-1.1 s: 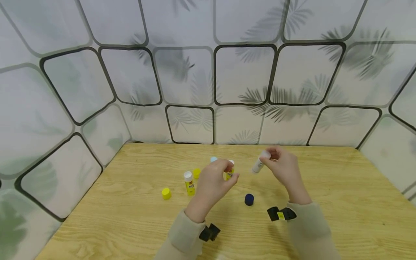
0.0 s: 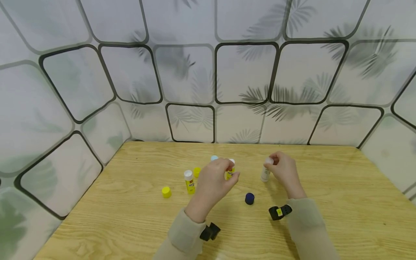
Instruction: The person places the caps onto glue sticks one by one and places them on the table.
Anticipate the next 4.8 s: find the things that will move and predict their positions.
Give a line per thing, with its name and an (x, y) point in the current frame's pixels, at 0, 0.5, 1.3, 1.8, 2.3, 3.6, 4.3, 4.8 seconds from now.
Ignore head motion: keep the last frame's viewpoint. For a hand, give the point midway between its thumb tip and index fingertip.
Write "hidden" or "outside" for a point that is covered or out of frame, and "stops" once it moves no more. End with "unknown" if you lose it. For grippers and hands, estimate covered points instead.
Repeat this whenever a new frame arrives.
yellow glue stick: (231, 170) (231, 170) (231, 170) (231, 170) (233, 171) (232, 168) (219, 165) (197, 168)
left hand: (236, 170) (237, 170) (236, 170) (231, 166) (232, 167) (232, 168) (222, 167) (199, 168)
right hand: (267, 160) (267, 158) (273, 150) stops

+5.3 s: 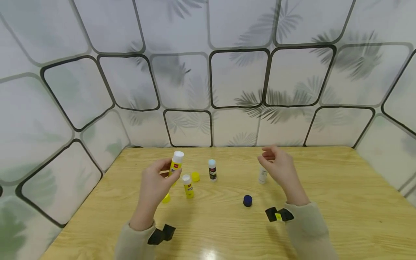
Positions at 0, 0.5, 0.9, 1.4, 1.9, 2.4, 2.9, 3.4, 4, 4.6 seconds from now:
yellow glue stick: (176, 166) (169, 165) (158, 165) (152, 165) (142, 164) (131, 164) (128, 164) (123, 163) (125, 164) (135, 163)
yellow cap: (166, 199) (166, 199) (166, 199) (166, 199) (164, 195) (163, 195) (163, 195) (163, 196) (160, 197) (172, 180)
left hand: (179, 166) (172, 164) (162, 162) (156, 162) (146, 160) (135, 159) (132, 159) (126, 159) (128, 158) (139, 158)
right hand: (260, 153) (232, 164) (200, 180) (172, 193) (164, 193) (161, 193) (162, 195) (164, 195) (160, 196) (172, 178)

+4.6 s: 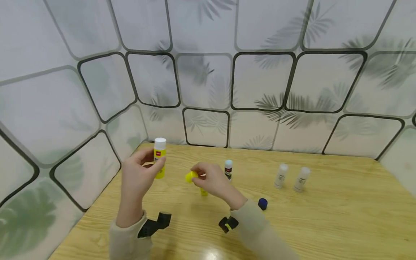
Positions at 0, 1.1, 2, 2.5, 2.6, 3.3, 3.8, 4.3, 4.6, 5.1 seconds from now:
yellow glue stick: (160, 157) (194, 163) (239, 167) (240, 169) (240, 169) (237, 170) (239, 171) stops
yellow cap: (191, 177) (268, 158) (262, 160) (260, 161) (260, 162) (261, 164) stops
left hand: (163, 153) (197, 162) (243, 167) (245, 171) (243, 170) (243, 170) (246, 171) stops
right hand: (191, 175) (267, 155) (263, 156) (262, 159) (262, 159) (262, 162) (262, 166) (262, 164) stops

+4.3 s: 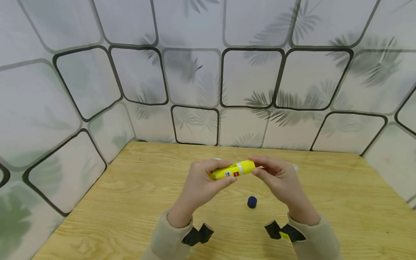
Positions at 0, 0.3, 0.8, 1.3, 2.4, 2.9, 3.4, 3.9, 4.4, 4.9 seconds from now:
yellow glue stick: (228, 172) (229, 171) (229, 171) (230, 171) (230, 170) (231, 165) (230, 166) (233, 166) (241, 171) (242, 172)
yellow cap: (248, 167) (247, 167) (247, 166) (247, 166) (249, 164) (253, 159) stops
left hand: (234, 172) (235, 172) (236, 172) (236, 171) (237, 170) (234, 167) (232, 167) (236, 169) (243, 175) (244, 177)
right hand: (249, 164) (249, 164) (247, 164) (247, 164) (251, 161) (255, 156) (253, 159) (256, 155) (254, 158) (251, 160)

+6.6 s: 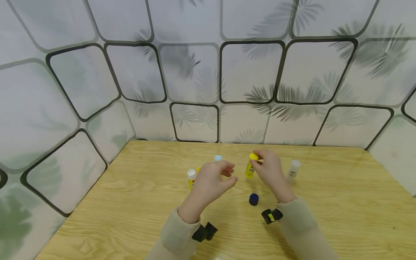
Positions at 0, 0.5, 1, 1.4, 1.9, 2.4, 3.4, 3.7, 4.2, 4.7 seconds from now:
left hand: (236, 172) (235, 172) (235, 172) (235, 172) (235, 171) (234, 171) (222, 164) (209, 158) (201, 159) (214, 159)

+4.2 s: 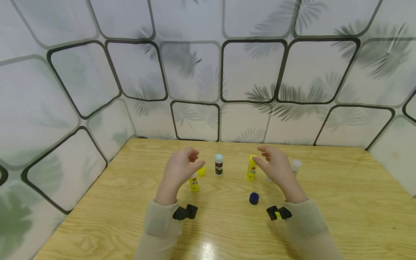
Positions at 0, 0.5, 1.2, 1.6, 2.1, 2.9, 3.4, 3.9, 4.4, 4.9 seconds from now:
dark blue glue stick: (219, 165) (219, 165) (219, 165) (230, 165) (230, 165) (245, 162) (236, 165) (230, 161) (215, 163) (199, 172)
dark blue cap: (254, 198) (254, 198) (254, 198) (254, 198) (254, 198) (254, 198) (254, 198) (254, 198) (253, 198) (249, 188)
left hand: (202, 158) (215, 158) (222, 155) (221, 161) (221, 164) (226, 157) stops
right hand: (255, 154) (256, 154) (257, 153) (257, 154) (257, 154) (258, 153) (251, 157) (251, 174) (248, 196) (245, 189)

